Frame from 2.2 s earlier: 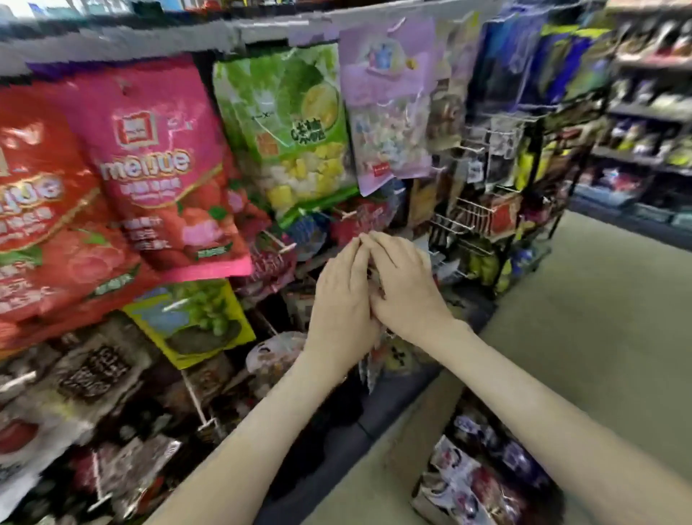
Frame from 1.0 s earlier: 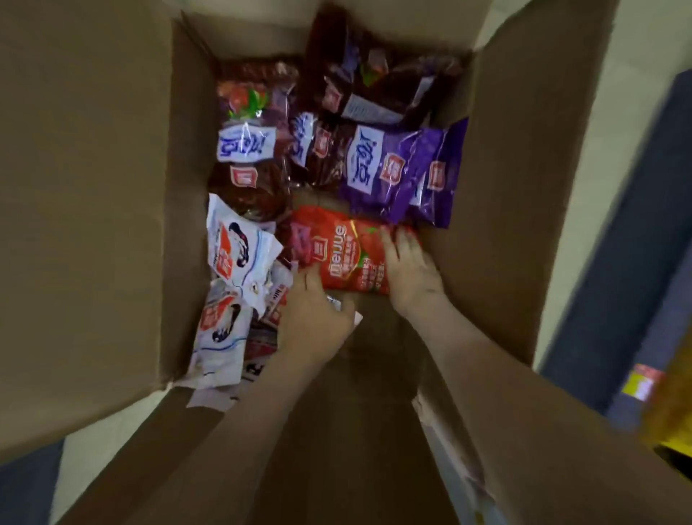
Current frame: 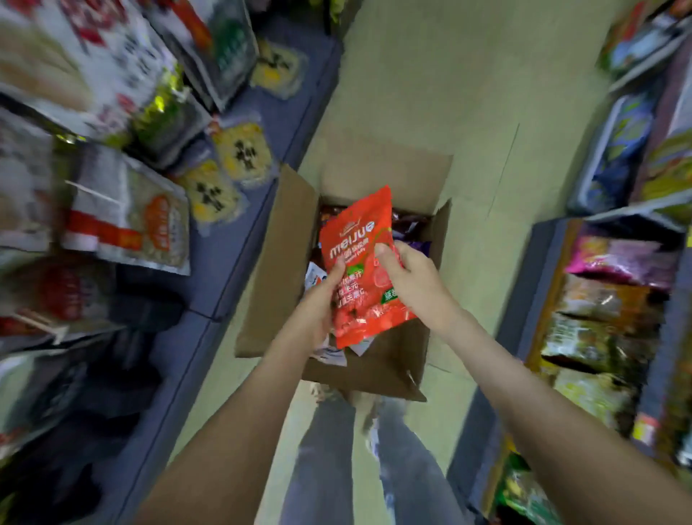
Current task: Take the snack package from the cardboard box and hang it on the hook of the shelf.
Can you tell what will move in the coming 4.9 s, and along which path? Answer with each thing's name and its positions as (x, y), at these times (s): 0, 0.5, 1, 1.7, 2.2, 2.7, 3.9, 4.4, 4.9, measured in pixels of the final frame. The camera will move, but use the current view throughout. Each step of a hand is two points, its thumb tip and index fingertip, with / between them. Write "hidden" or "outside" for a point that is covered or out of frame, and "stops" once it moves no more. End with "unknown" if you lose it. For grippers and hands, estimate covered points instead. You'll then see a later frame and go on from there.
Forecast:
red Meijue gummy bag: (364, 268) outside hidden hidden hidden hidden hidden hidden hidden
left hand: (348, 259)/(365, 277) outside unknown
right hand: (376, 246)/(370, 260) outside unknown

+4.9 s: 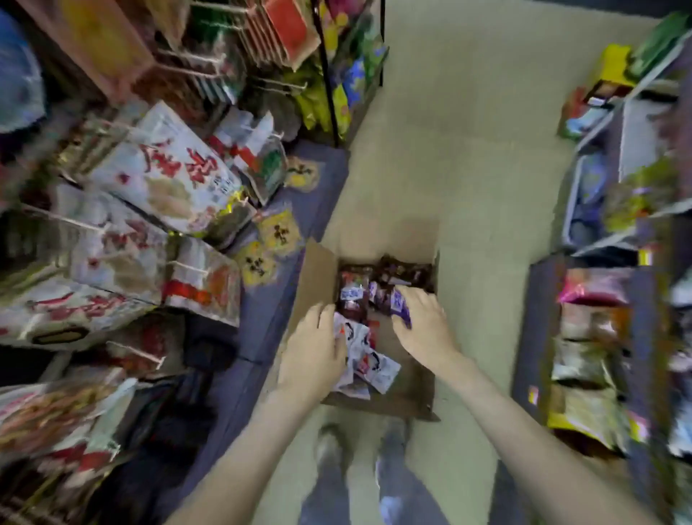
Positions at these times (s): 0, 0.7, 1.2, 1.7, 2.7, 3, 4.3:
purple grape candy bag: (399, 303) (399, 303) (402, 306) (319, 319) hidden hidden hidden
left hand: (340, 334)/(329, 302) (371, 335)/(367, 323) (372, 336)/(371, 326) (318, 310)/(283, 273) unknown
right hand: (396, 317)/(400, 287) (403, 322)/(409, 329) (408, 311)/(406, 316) (335, 325)/(328, 330) unknown

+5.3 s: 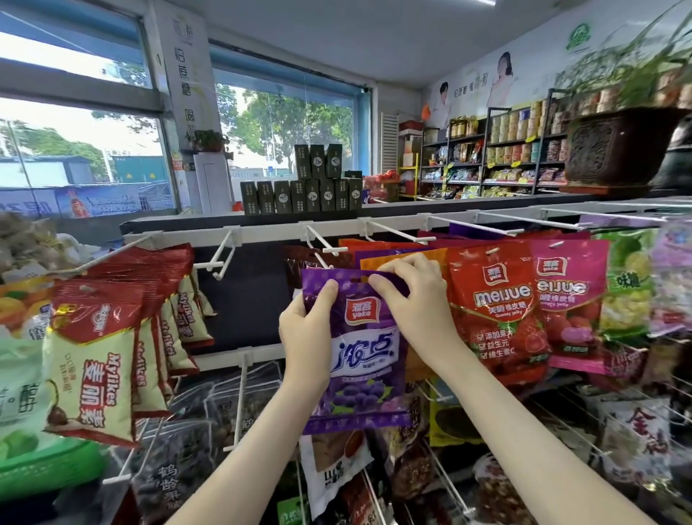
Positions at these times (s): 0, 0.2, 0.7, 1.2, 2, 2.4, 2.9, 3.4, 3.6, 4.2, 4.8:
purple grape candy bag: (355, 352) (320, 343) (301, 328) (282, 298) (333, 252) stops
left hand: (335, 281)/(344, 289) (304, 274)/(313, 283) (292, 268)/(301, 278) (298, 275)/(271, 255) (375, 373)/(375, 341) outside outside outside outside outside outside
right hand: (371, 272)/(374, 269) (341, 261)/(344, 261) (341, 260)/(352, 253) (311, 315)/(324, 271) (387, 376)/(376, 329) outside outside outside outside outside outside

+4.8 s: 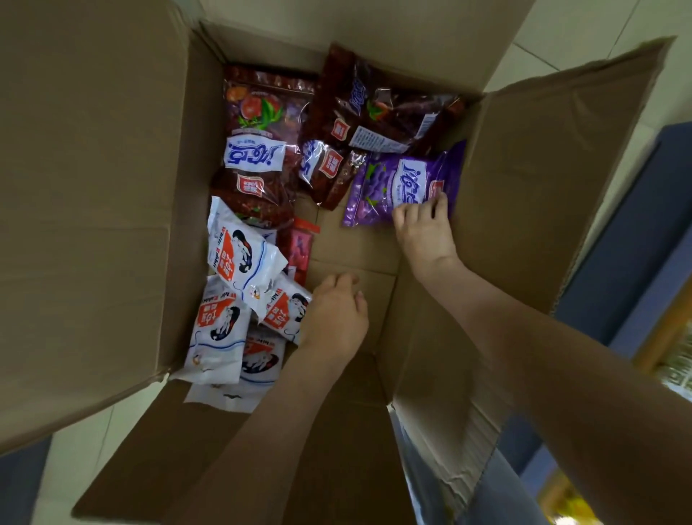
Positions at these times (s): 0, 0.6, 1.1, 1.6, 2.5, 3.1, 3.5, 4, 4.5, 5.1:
left hand: (356, 285)/(355, 270) outside/(130, 362) unknown

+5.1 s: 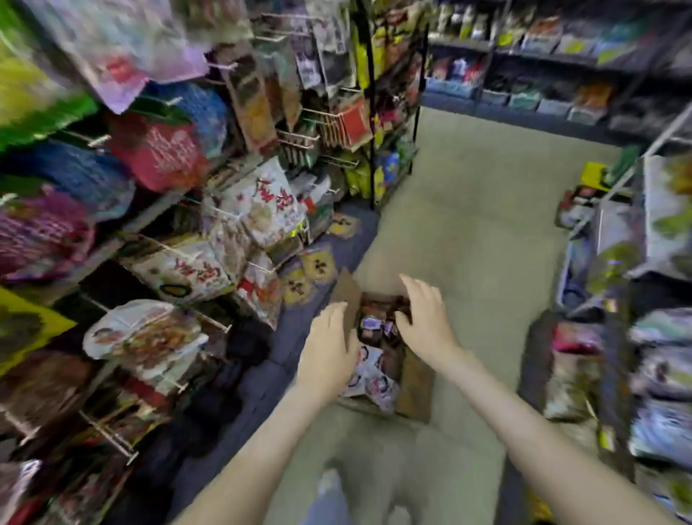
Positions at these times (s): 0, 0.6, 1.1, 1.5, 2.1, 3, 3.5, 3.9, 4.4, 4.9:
brown fruit candy bag: hidden (409, 309) (409, 309) (409, 309) (414, 316) (329, 268) (122, 361) outside hidden hidden
open cardboard box: (381, 352) (381, 352) (381, 352) (395, 360) (383, 362) stops
left hand: (350, 331)/(344, 305) (374, 322)/(371, 314) (383, 364)/(376, 356) (403, 343)/(394, 332) (404, 340)/(398, 339) (321, 272)/(332, 286) (34, 360)/(96, 355) unknown
right hand: (400, 311)/(403, 275) (407, 335)/(413, 317) (386, 363)/(399, 345) (426, 349)/(431, 330) (424, 321)/(424, 315) (341, 278)/(346, 257) (125, 346)/(139, 303) unknown

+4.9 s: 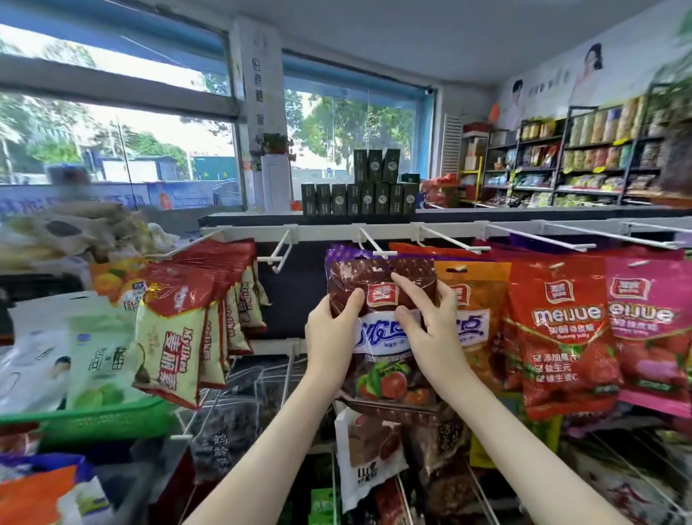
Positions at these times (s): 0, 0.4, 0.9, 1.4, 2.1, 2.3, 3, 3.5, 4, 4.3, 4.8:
brown fruit candy bag: (384, 338) (377, 335) (363, 322) (363, 317) (381, 323) hidden hidden hidden hidden hidden hidden
left hand: (364, 288)/(365, 295) (348, 284)/(354, 296) (333, 280)/(336, 305) (357, 317)/(350, 284) (611, 466)/(601, 435) outside outside outside outside outside outside
right hand: (397, 304)/(389, 271) (380, 306)/(383, 268) (365, 316)/(389, 270) (368, 315)/(382, 272) (629, 460)/(611, 414) outside outside outside outside outside outside

